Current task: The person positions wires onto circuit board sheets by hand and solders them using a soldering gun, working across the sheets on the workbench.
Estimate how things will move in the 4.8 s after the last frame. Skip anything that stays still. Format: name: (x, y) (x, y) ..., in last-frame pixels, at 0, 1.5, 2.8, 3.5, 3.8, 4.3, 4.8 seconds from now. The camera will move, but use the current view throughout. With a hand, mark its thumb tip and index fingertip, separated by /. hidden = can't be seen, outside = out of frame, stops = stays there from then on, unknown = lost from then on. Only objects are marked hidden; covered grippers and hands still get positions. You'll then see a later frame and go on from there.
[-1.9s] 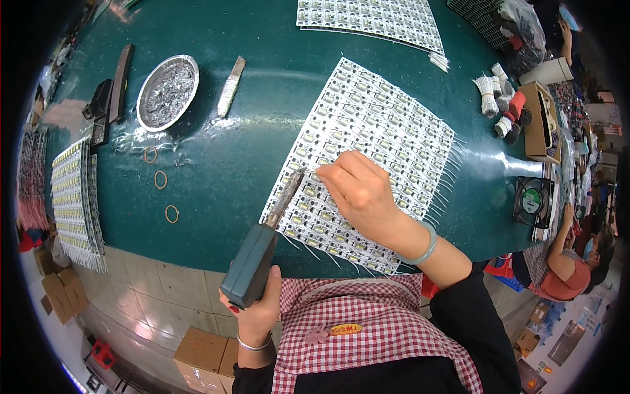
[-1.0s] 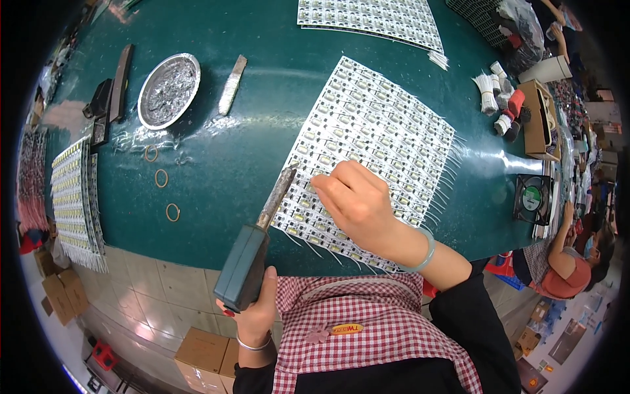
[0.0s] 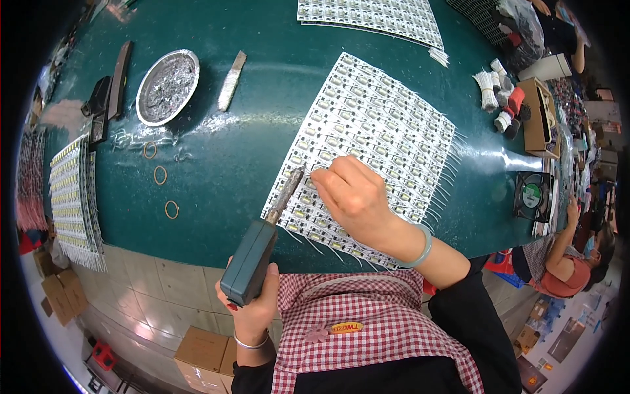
dark green soldering gun: (258, 241) (252, 251) (247, 255) (252, 252) (252, 253) (232, 249) (119, 209)
left hand: (271, 266)/(260, 258) (264, 274)/(252, 263) (262, 276)/(247, 259) (265, 275)/(253, 263) (265, 275)/(254, 265) (242, 269)/(221, 256) (149, 218)/(130, 210)
right hand: (324, 184)/(321, 179) (320, 184)/(320, 180) (318, 194)/(317, 191) (318, 192)/(317, 190) (316, 193)/(316, 190) (322, 192)/(321, 190) (437, 71)/(440, 65)

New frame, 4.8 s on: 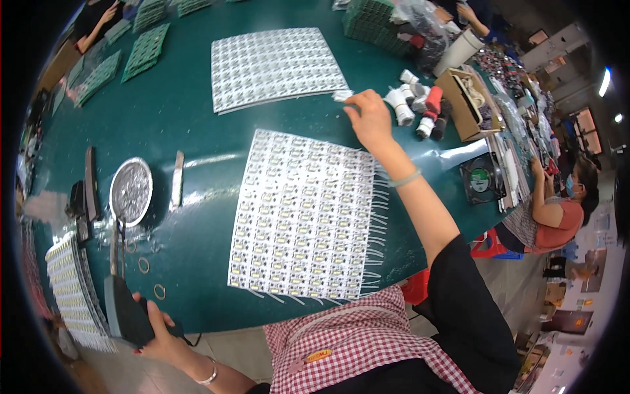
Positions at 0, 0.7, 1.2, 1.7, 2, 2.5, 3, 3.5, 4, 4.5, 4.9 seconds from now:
dark green soldering gun: (120, 295) hidden hidden (169, 340) (205, 333) (231, 325) (240, 324) (240, 324) (239, 325) (241, 324) (237, 329)
small bunch of short white wires: hidden hidden hidden (338, 99) (263, 244) (258, 260) stops
left hand: (145, 300)/(129, 295) (175, 236)/(161, 232) (173, 277)/(161, 281) (200, 346)/(172, 340) (234, 343)/(206, 331) (252, 339)/(230, 328) (258, 339)/(244, 331) (259, 339)/(246, 333) (259, 339)/(244, 331) (260, 338)/(253, 336) (256, 341)/(240, 333)
right hand: (347, 110)/(347, 104) (325, 97)/(327, 94) (330, 100)/(329, 95) (341, 102)/(341, 100) (273, 239)/(268, 237) (272, 260)/(264, 259) stops

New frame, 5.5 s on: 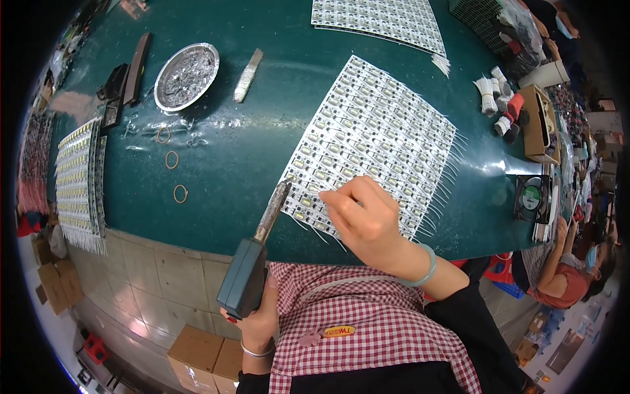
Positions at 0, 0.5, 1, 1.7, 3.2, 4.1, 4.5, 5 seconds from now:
dark green soldering gun: (248, 259) (249, 259) (255, 256) (216, 252) hidden (234, 253) (248, 255) (251, 255)
left hand: (268, 280)/(251, 262) (267, 280)/(252, 263) (271, 278)/(258, 263) (242, 269)/(226, 254) (227, 266)/(219, 256) (259, 275)/(237, 255) (269, 278)/(255, 264) (266, 277)/(254, 263)
right hand: (333, 202)/(327, 196) (318, 204)/(315, 197) (318, 202)/(315, 194) (315, 205)/(319, 201) (289, 198)/(296, 197) (319, 204)/(321, 201) stops

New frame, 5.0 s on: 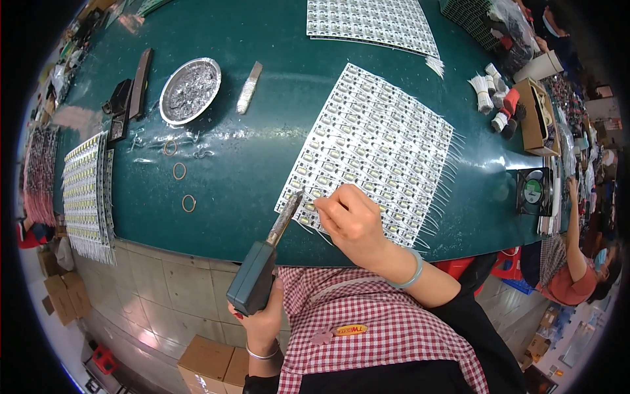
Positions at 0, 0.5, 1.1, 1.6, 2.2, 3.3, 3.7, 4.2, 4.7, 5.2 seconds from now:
dark green soldering gun: (259, 261) (258, 262) (254, 263) (255, 263) (258, 260) (227, 248) (228, 245) (223, 237) (127, 289) (210, 253)
small bunch of short white wires: (311, 202) (312, 201) (311, 201) (311, 202) (312, 201) (333, 209) (335, 208) (336, 206) (331, 211) (313, 200)
left hand: (274, 281)/(262, 268) (272, 282)/(260, 271) (271, 282)/(259, 272) (274, 285)/(257, 267) (273, 281)/(260, 269) (253, 277)/(229, 250) (253, 275)/(234, 250) (246, 269)/(237, 253) (171, 289)/(140, 270) (238, 271)/(212, 250)
right hand: (324, 208)/(321, 204) (323, 209)/(320, 203) (323, 210)/(319, 203) (323, 211)/(321, 203) (323, 210)/(320, 204) (343, 215)/(343, 211) (344, 215)/(345, 212) (344, 213)/(347, 211) (341, 215)/(340, 212) (322, 208)/(320, 205)

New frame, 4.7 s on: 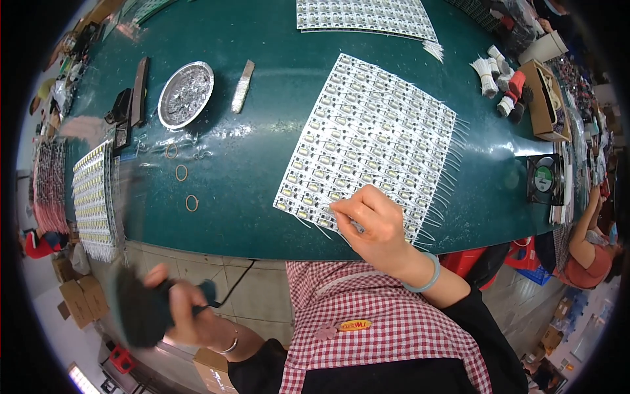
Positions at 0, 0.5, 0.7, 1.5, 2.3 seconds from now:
dark green soldering gun: (134, 291) (212, 253) (239, 260) (255, 258) (218, 254)
small bunch of short white wires: (328, 206) (310, 196) (309, 197) (308, 197) hidden
left hand: (175, 289)/(146, 272) (240, 268)/(214, 249) (260, 280)/(239, 262) (271, 279)/(257, 261) (246, 266)/(235, 257)
right hand: (339, 210)/(336, 207) (320, 203)/(316, 200) (320, 205)/(319, 201) (319, 203)/(316, 200) (310, 209)/(311, 202)

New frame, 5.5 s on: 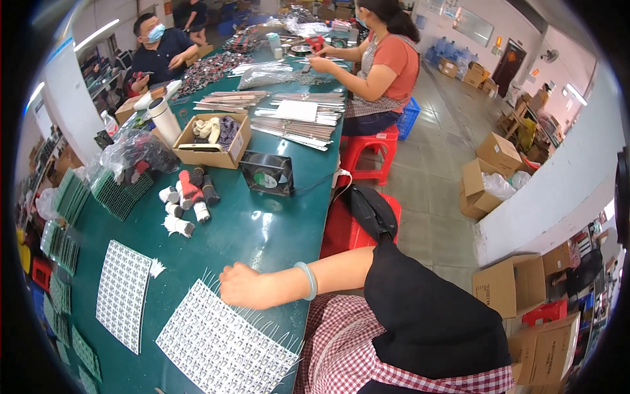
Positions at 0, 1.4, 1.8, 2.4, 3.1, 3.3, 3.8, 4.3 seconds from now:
right hand: (241, 300)/(239, 296) outside outside outside (253, 391)/outside stops

